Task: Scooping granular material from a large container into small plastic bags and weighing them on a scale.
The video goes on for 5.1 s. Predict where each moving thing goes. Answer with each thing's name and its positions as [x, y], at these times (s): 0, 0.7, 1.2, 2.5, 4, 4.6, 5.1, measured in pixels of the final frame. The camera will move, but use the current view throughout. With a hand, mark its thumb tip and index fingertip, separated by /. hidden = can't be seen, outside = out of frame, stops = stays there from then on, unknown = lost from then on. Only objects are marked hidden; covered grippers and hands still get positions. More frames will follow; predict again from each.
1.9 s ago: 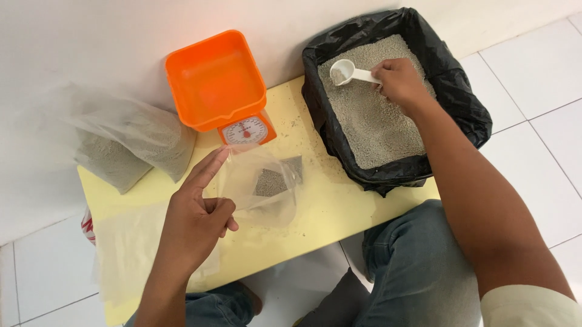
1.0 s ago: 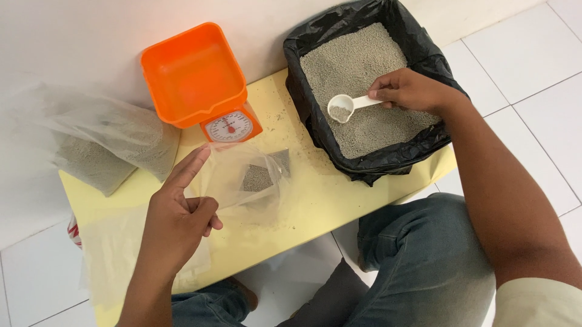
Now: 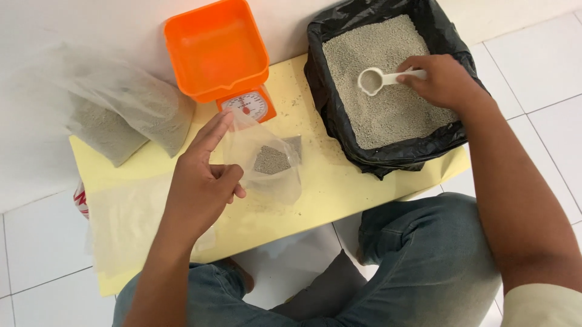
white plastic measuring scoop: [379, 80] [376, 87] [386, 75] [260, 145] [348, 69] [367, 79] [268, 136]
right hand: [400, 77]/[398, 75] [397, 84]/[391, 80] [408, 75]/[402, 84] [304, 133]/[279, 142] [379, 68]/[363, 70] [390, 79]/[381, 83] [306, 146]/[293, 137]

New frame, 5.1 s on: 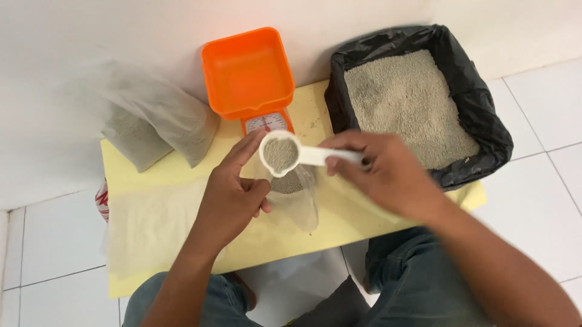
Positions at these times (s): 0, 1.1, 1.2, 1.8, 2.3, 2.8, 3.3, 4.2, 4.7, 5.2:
white plastic measuring scoop: [295, 153] [358, 79] [392, 59] [363, 91] [406, 74] [425, 66] [409, 66] [425, 124] stops
clear plastic bag with a little granular material: [289, 184] [287, 181] [287, 182] [291, 181] [288, 182] [287, 181] [286, 183] [283, 182] [280, 170] [281, 172]
left hand: [261, 186]/[266, 131] [253, 188]/[260, 135] [252, 188]/[260, 134] [247, 190]/[253, 138] [251, 193]/[257, 141] [250, 192]/[257, 140] [247, 193]/[254, 140] [254, 187]/[255, 171] [214, 171]/[216, 158] [224, 168]/[232, 144]
right hand: [330, 165]/[318, 156] [405, 95]/[390, 88] [421, 78]/[415, 69] [385, 102]/[375, 103] [415, 99]/[414, 96] [428, 91]/[426, 89] [429, 94]/[416, 88] [362, 160]/[346, 151] [329, 141]/[335, 145] [328, 150]/[330, 151]

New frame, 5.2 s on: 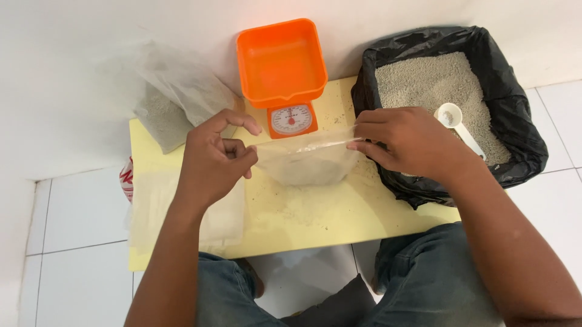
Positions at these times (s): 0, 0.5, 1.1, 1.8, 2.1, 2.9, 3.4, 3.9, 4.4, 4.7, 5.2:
clear plastic bag with a little granular material: [306, 160] [311, 166] [309, 151] [297, 162] [300, 148] [291, 159] [303, 167] [308, 172] [312, 165] [310, 165] [303, 164]
left hand: [252, 151]/[262, 128] [297, 140]/[312, 139] [255, 189]/[280, 160] [255, 178]/[283, 146] [258, 175]/[283, 147] [220, 154]/[226, 145] [275, 145]/[279, 142] [261, 155]/[275, 156] [273, 168]/[301, 135] [271, 160]/[291, 128] [259, 158]/[271, 122]
right hand: [355, 142]/[357, 143] [319, 198]/[310, 117] [322, 139]/[306, 142] [301, 148]/[276, 146] [323, 132]/[309, 131] [305, 132]/[294, 147] [321, 152]/[308, 110] [351, 149]/[359, 154] [363, 128]/[342, 125] [363, 132]/[342, 134] [447, 132]/[474, 138]

